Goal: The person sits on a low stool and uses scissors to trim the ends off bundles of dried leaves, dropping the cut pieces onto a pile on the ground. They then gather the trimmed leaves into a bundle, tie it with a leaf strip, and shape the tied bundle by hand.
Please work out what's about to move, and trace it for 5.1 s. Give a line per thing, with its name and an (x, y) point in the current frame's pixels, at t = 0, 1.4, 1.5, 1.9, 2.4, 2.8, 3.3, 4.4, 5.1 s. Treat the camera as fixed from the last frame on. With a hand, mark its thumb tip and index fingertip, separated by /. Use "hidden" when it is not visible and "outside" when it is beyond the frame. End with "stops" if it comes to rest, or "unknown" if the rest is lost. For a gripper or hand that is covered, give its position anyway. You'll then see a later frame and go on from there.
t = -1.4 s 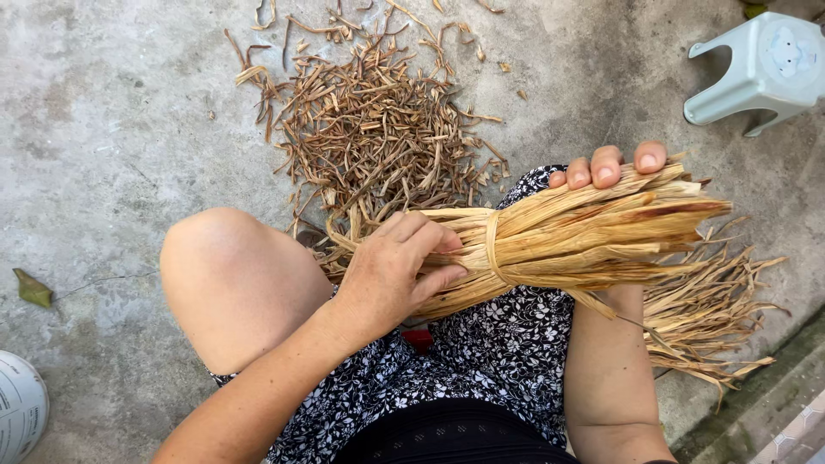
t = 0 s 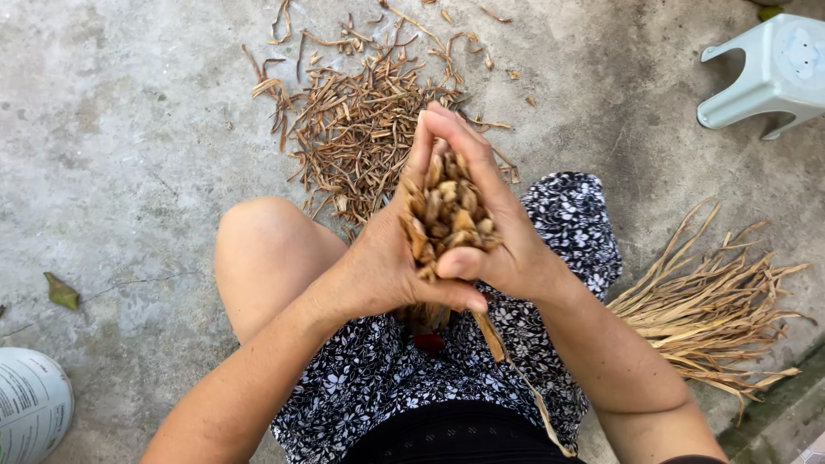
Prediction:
tied bundle of dried leaves: (445, 238) (402, 224) (402, 225) (405, 226) (364, 217) (373, 238) (364, 249) (48, 164) outside
long thin dried leaf strip: hidden hidden hidden hidden hidden hidden hidden (248, 225) (294, 265)
left hand: (478, 306)/(420, 121) (407, 179)/(408, 155) (407, 183)/(410, 158) (422, 229)/(410, 164) (354, 224)/(342, 136) (358, 274)/(371, 166) (365, 292)/(363, 180) (324, 315)/(271, 225) (354, 306)/(326, 230)
right hand: (449, 271)/(444, 128) (417, 232)/(426, 218) (416, 227)/(425, 214) (435, 199)/(433, 188) (423, 310)/(400, 306) (438, 249)/(444, 227) (410, 276)/(415, 209) (419, 82)/(407, 85) (316, 280)/(306, 260)

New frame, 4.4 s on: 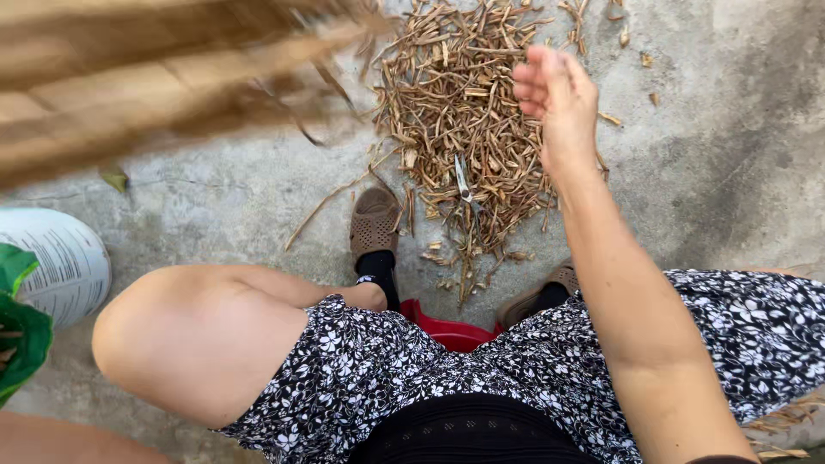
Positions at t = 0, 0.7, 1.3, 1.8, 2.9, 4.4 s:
tied bundle of dried leaves: (135, 84) (52, 120) (61, 127) (101, 139) (556, 279) (535, 298)
long thin dried leaf strip: (330, 197) (335, 205) (434, 92) outside (459, 279) (435, 385)
left hand: (387, 317)/(353, 201) (413, 306)/(402, 213) (411, 298)/(406, 214) (385, 283)/(368, 199) (562, 348)/(553, 177) (496, 379)/(499, 369)
right hand: (543, 55)/(525, 52) (353, 224)/(347, 200) (454, 125)/(452, 117) (604, 48)/(598, 43) (645, 242)/(632, 216) (520, 354)/(536, 343)

